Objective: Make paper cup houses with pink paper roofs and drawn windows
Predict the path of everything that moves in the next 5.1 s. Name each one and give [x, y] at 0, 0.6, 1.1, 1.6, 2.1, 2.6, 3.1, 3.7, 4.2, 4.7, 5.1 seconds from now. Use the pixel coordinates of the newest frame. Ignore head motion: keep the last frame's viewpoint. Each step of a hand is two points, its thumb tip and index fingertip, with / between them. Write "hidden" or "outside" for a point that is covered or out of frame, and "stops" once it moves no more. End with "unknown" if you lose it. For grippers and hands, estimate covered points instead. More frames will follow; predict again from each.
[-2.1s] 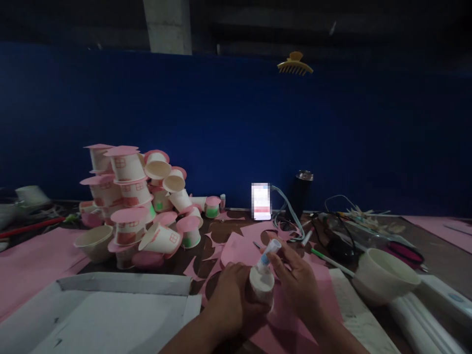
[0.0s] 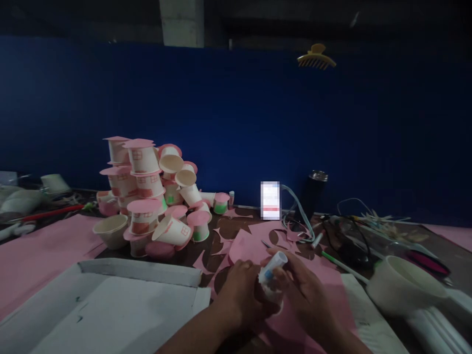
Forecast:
white paper cup with drawn windows: [271, 287] [273, 286] [280, 297] stops
white and blue glue stick: [274, 265] [283, 258] [327, 250] [320, 242] hidden hidden hidden hidden hidden hidden hidden
pink paper circle: [245, 248] [245, 248] [245, 248] [245, 250] [245, 250] [261, 253] [269, 264] [269, 268] [267, 258] [269, 266] [270, 271]
left hand: [277, 304]/[269, 280] [273, 302]/[267, 282] [251, 252]/[246, 242] [231, 249]/[228, 259] [231, 253]/[230, 259] [243, 252]/[250, 247] [252, 262]/[264, 258] [257, 254]/[248, 266] [259, 262]/[249, 268] [261, 264]/[249, 272] [264, 272]/[251, 276]
right hand: [277, 267]/[270, 251] [287, 253]/[280, 246] [319, 240]/[320, 239] [319, 241]/[328, 226] [308, 243]/[305, 236] [297, 246]/[290, 265] [290, 262]/[299, 275] [289, 261]/[298, 274] [289, 263]/[299, 274] [289, 263]/[300, 276] [288, 268]/[297, 279]

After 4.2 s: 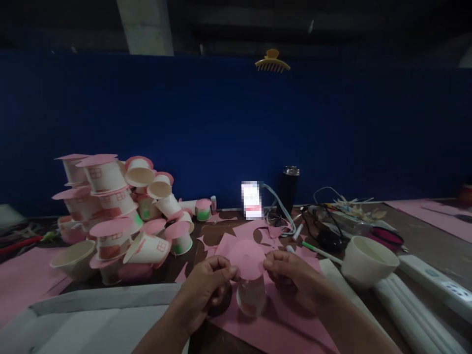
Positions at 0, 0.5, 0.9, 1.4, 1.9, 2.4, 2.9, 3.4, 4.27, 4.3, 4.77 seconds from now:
pink paper circle: [247, 260] [250, 268] [251, 272] [253, 275] stops
left hand: [237, 266]/[229, 274] [237, 268]/[228, 278] [241, 275]/[231, 281] [242, 274]/[232, 286] [243, 278]/[233, 287] [245, 278]/[233, 288] [244, 279]/[235, 288] [241, 271]/[231, 283] [242, 275]/[233, 283] stops
right hand: [264, 262]/[275, 270] [266, 261]/[278, 272] [266, 266]/[276, 275] [265, 268]/[276, 277] [264, 267]/[276, 276] [265, 270]/[275, 278] [266, 272]/[275, 278] [265, 270]/[274, 278] [259, 272]/[273, 280] stops

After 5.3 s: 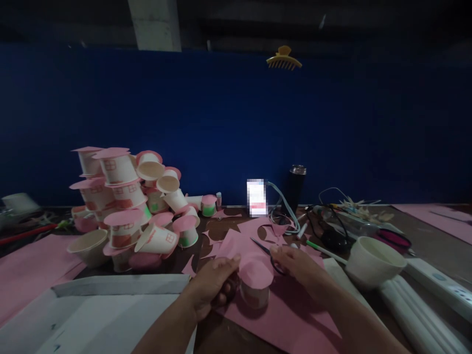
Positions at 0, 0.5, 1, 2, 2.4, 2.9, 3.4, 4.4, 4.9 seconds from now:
left hand: [241, 254]/[233, 272] [249, 272]/[251, 252] [252, 274]/[250, 252] [252, 275]/[252, 257] [251, 275]/[252, 256] [249, 273]/[253, 257] [252, 277]/[252, 260] [239, 283]/[254, 259] [240, 282]/[255, 258]
right hand: [271, 246]/[277, 263] [262, 278]/[253, 245] [257, 282]/[254, 249] [259, 281]/[250, 253] [257, 280]/[249, 252] [258, 277]/[252, 253] [257, 301]/[255, 253] [267, 295]/[262, 248] [277, 282]/[257, 250]

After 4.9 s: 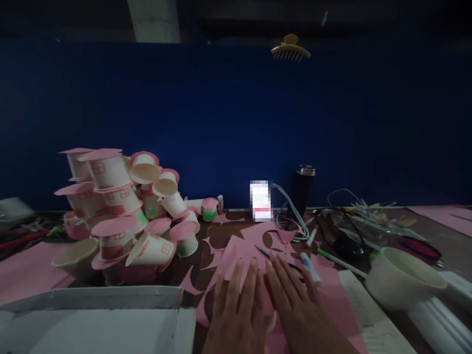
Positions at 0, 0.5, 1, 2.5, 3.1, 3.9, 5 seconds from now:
white paper cup with drawn windows: [267, 321] [252, 317] [254, 307] [251, 283] [249, 282] [245, 276] [223, 242]
pink paper circle: [264, 295] [252, 293] [255, 281] [259, 280] [254, 275] [249, 268] [215, 225]
left hand: [245, 303]/[262, 274] [236, 320]/[235, 266] [258, 299]/[254, 287] [241, 283]/[247, 256] [243, 280]/[241, 251] [247, 283]/[240, 255] [218, 247]/[225, 247]
right hand: [287, 302]/[264, 265] [282, 311]/[256, 276] [267, 332]/[287, 242] [255, 321]/[260, 259] [256, 322]/[270, 252] [251, 323]/[268, 253] [269, 283]/[280, 244]

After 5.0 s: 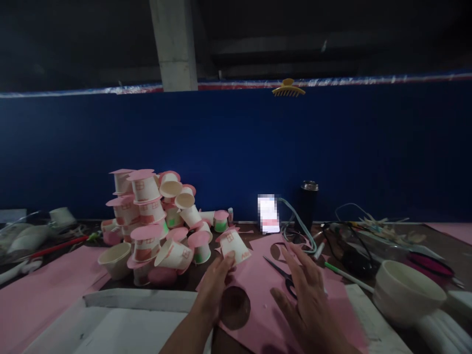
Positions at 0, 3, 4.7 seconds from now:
white paper cup with drawn windows: [235, 249] [185, 232] [133, 251]
pink paper circle: [227, 234] [187, 223] [152, 239]
left hand: [230, 252]/[235, 255] [191, 238]/[184, 229] [111, 269]/[114, 264]
right hand: [275, 286]/[283, 250] [271, 294]/[264, 276] [274, 303]/[266, 282]

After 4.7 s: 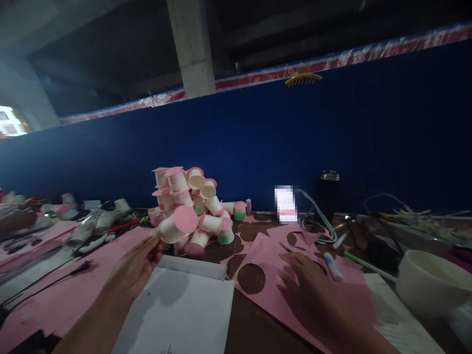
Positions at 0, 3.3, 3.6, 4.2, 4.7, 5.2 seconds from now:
white paper cup with drawn windows: [174, 227] hidden [240, 198] stops
pink paper circle: [186, 219] hidden [240, 189] stops
plain white paper cup: [165, 233] [165, 233] [165, 233] [165, 233] [156, 229] [148, 226]
right hand: [285, 278]/[279, 260] [281, 281]/[271, 265] [281, 277]/[270, 261] [281, 273]/[274, 260] [280, 275]/[274, 264] [280, 277]/[274, 264]

